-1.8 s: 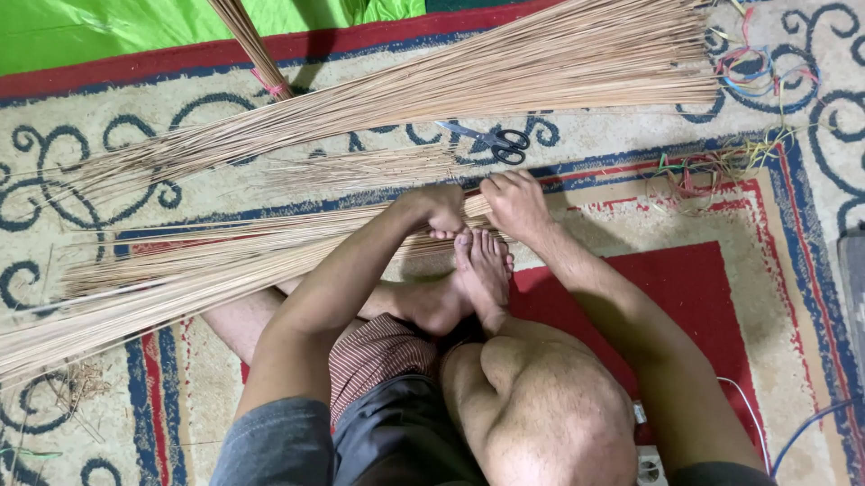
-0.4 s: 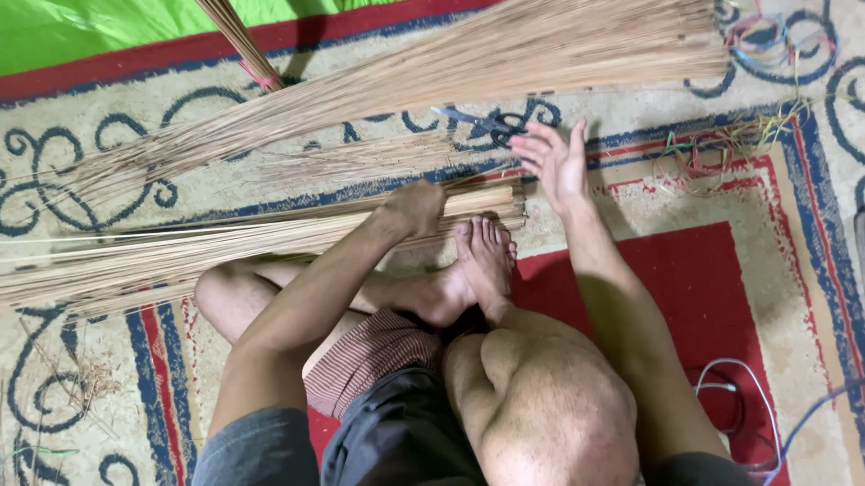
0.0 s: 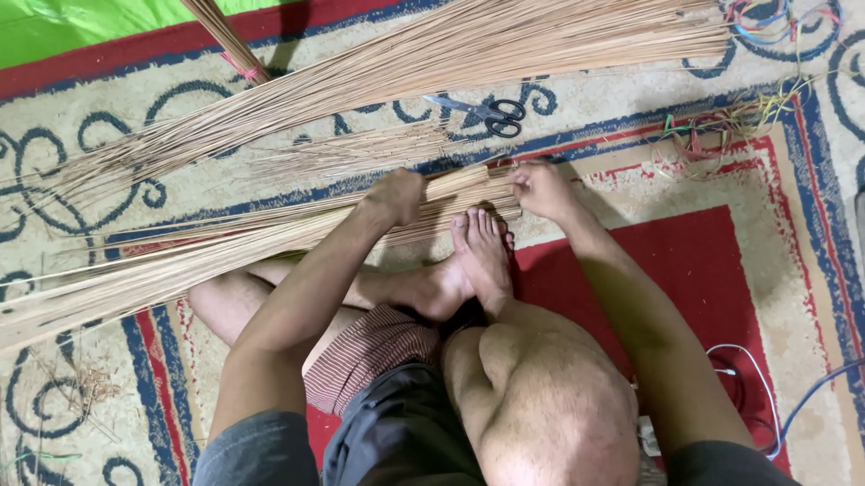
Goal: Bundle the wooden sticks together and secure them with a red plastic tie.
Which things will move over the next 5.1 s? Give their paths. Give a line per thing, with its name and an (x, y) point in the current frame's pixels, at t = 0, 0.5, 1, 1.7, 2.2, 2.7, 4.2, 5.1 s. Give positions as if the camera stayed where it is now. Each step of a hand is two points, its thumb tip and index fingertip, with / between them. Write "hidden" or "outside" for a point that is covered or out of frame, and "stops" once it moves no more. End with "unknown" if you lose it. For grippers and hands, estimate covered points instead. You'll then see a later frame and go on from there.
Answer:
bundle of long thin wooden sticks: (250, 247) (249, 254) (249, 252) (270, 236) (267, 249) (255, 284) (262, 237) (256, 235)
left hand: (412, 214)/(412, 209) (418, 216)/(418, 210) (414, 208)/(418, 198) (461, 176)/(442, 169) (454, 190)/(437, 182) (457, 204)/(436, 198) (442, 220)/(425, 220) (446, 222)/(429, 203)
right hand: (510, 190)/(507, 185) (505, 202)/(510, 201) (510, 195)/(511, 192) (529, 131)/(537, 122) (515, 141)/(524, 131) (505, 160)/(514, 153) (544, 108)/(489, 116) (492, 186)/(499, 176)

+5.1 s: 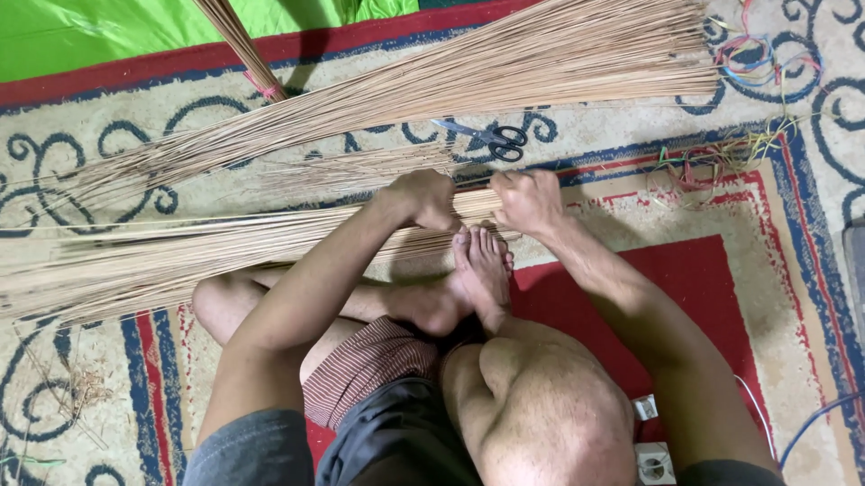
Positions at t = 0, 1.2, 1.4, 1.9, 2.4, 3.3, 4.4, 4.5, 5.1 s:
left hand: (454, 235)/(438, 218) (433, 224)/(440, 210) (458, 236)/(454, 219) (436, 233)/(440, 226) (446, 237)/(447, 234) (431, 224)/(430, 222) (430, 211)/(428, 209) (431, 211)/(427, 209) (442, 220)/(434, 218)
right hand: (498, 204)/(504, 195) (592, 111)/(567, 109) (561, 122)/(508, 128) (571, 119)/(515, 130) (529, 121)/(477, 139) (479, 227)/(474, 175) (489, 217)/(491, 199) (481, 216)/(487, 204) (491, 187)/(494, 181)

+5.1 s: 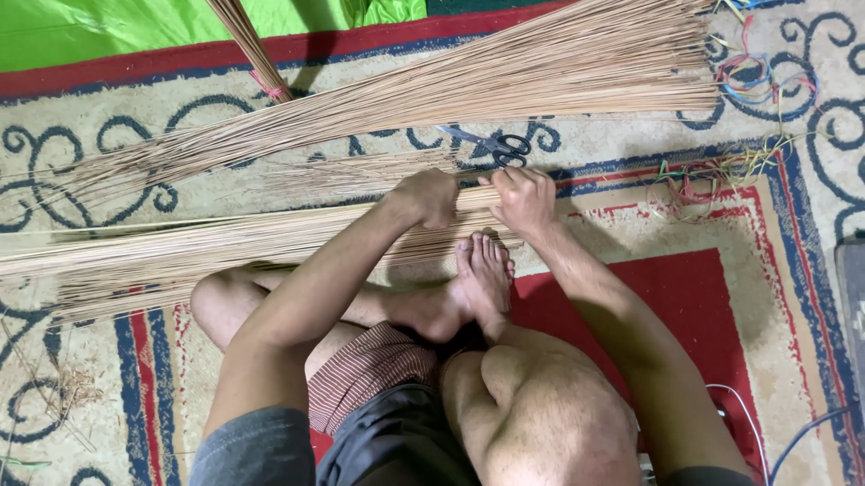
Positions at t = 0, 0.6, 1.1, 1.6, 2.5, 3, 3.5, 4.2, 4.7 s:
bundle of long thin wooden sticks: (264, 234) (259, 240) (261, 246) (263, 256) (266, 288) stops
left hand: (446, 223)/(438, 221) (449, 227)/(434, 210) (430, 229)/(424, 223) (433, 236)/(430, 232) (446, 287)/(444, 283) stops
right hand: (495, 192)/(499, 187) (487, 202)/(489, 196) (512, 162)/(505, 144) (579, 134)/(519, 133) (533, 221)/(532, 214) (526, 244)/(528, 241) (506, 202)/(508, 197) (511, 215)/(511, 211) (512, 218)/(511, 214)

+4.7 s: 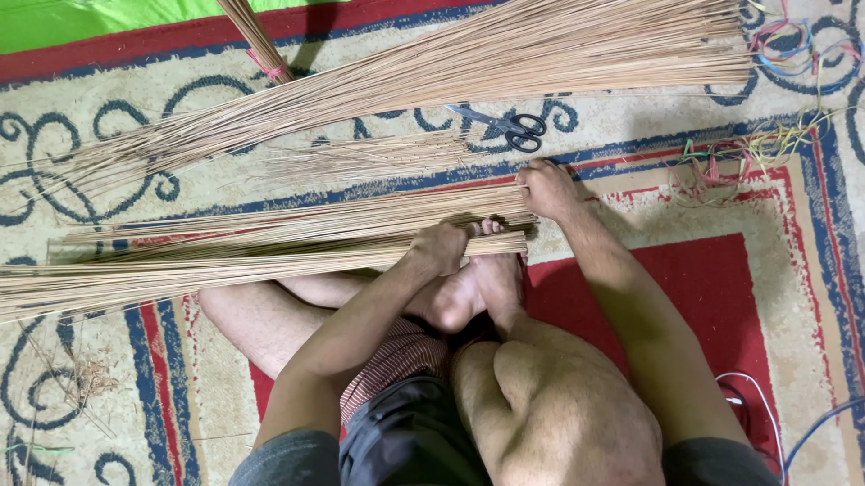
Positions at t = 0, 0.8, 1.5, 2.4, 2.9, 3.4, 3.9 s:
bundle of long thin wooden sticks: (270, 267) (270, 244) (273, 292) (273, 313) (272, 313) (272, 318) (270, 308)
few thin wooden sticks: hidden (332, 194) (383, 267) (384, 285) (387, 271) hidden hidden
left hand: (452, 263)/(450, 259) (460, 157)/(442, 139) (459, 209)/(444, 220) (468, 214)/(448, 215) (471, 236)/(447, 216) (457, 229)/(441, 219) (457, 217)/(448, 215)
right hand: (523, 191)/(521, 187) (542, 150)/(545, 135) (515, 176)/(522, 162) (502, 175)/(512, 166) (502, 174)/(513, 166) (502, 176)/(511, 167) (536, 163)/(531, 161)

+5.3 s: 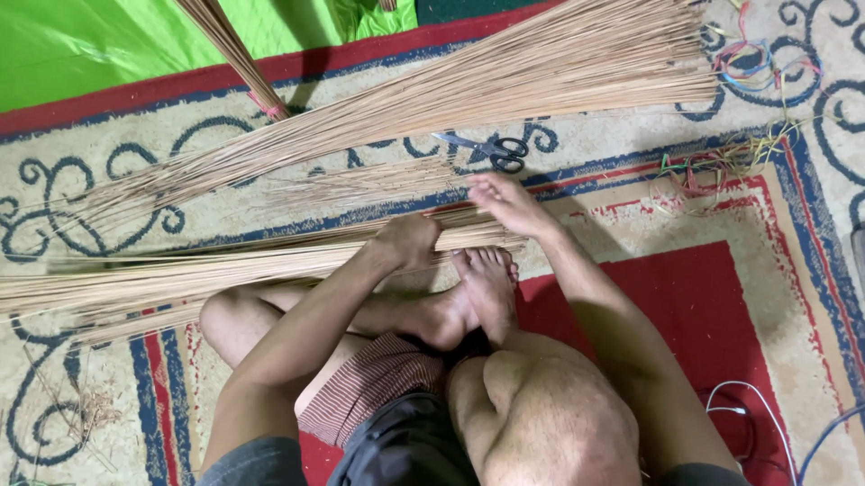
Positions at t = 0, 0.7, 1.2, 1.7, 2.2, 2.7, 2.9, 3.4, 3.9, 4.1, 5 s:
bundle of long thin wooden sticks: (270, 267) (259, 274) (257, 275) (258, 273) (258, 272) (262, 271) (260, 285) (266, 282) (267, 277) (272, 280) (262, 269)
left hand: (428, 258)/(427, 253) (448, 263)/(440, 236) (436, 259)/(435, 248) (451, 262)/(434, 250) (440, 249)/(434, 241) (449, 256)/(436, 255) (451, 250)/(447, 240) (452, 262)/(448, 252) (430, 269)/(429, 265) (445, 269)/(442, 265) (427, 265)/(423, 255)
right hand: (467, 192)/(464, 182) (484, 227)/(485, 220) (481, 250)/(485, 230) (485, 240)/(483, 226) (483, 250)/(485, 233) (483, 232)/(481, 216) (483, 225)/(482, 210) (535, 160)/(486, 175) (558, 157)/(505, 167) (512, 174)/(461, 197) (479, 255)/(485, 243)

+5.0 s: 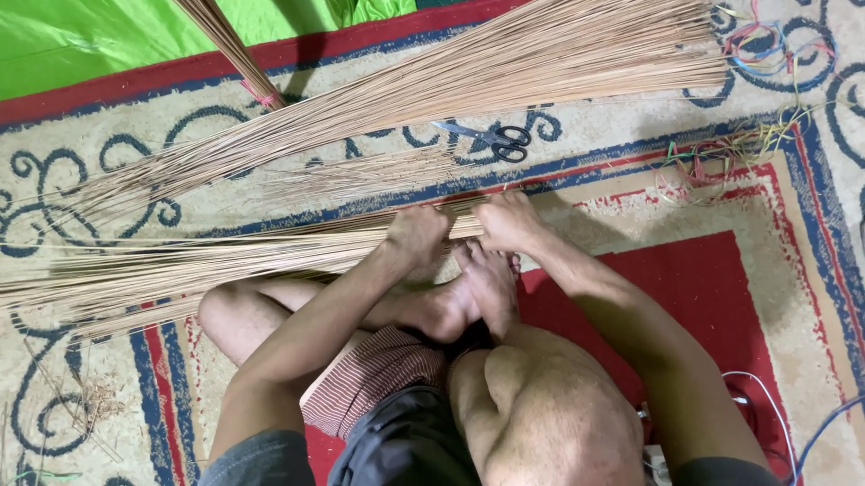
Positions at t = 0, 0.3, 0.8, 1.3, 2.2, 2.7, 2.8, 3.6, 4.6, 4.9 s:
bundle of long thin wooden sticks: (264, 255) (255, 275) (260, 261) (272, 279) (272, 294) (271, 295) (270, 296) (267, 290) (262, 265) (256, 319)
single thin wooden stick: hidden hidden hidden hidden hidden hidden hidden (327, 231) (370, 247) (381, 250)
left hand: (431, 250)/(427, 239) (444, 247)/(436, 254) (425, 242)/(423, 237) (442, 250)/(440, 248) (446, 271)/(446, 263) (444, 276)/(439, 274) (444, 275)/(440, 274) (440, 267)/(435, 263) (463, 208)/(437, 205) (461, 214)/(431, 209)
right hand: (483, 239)/(489, 227) (488, 210)/(486, 205) (581, 118)/(545, 129) (508, 158)/(466, 179) (518, 196)/(511, 186) (510, 231)/(509, 218) (512, 226)/(512, 222) (513, 191)/(518, 180) (511, 169)/(519, 159) (508, 177)/(516, 168)

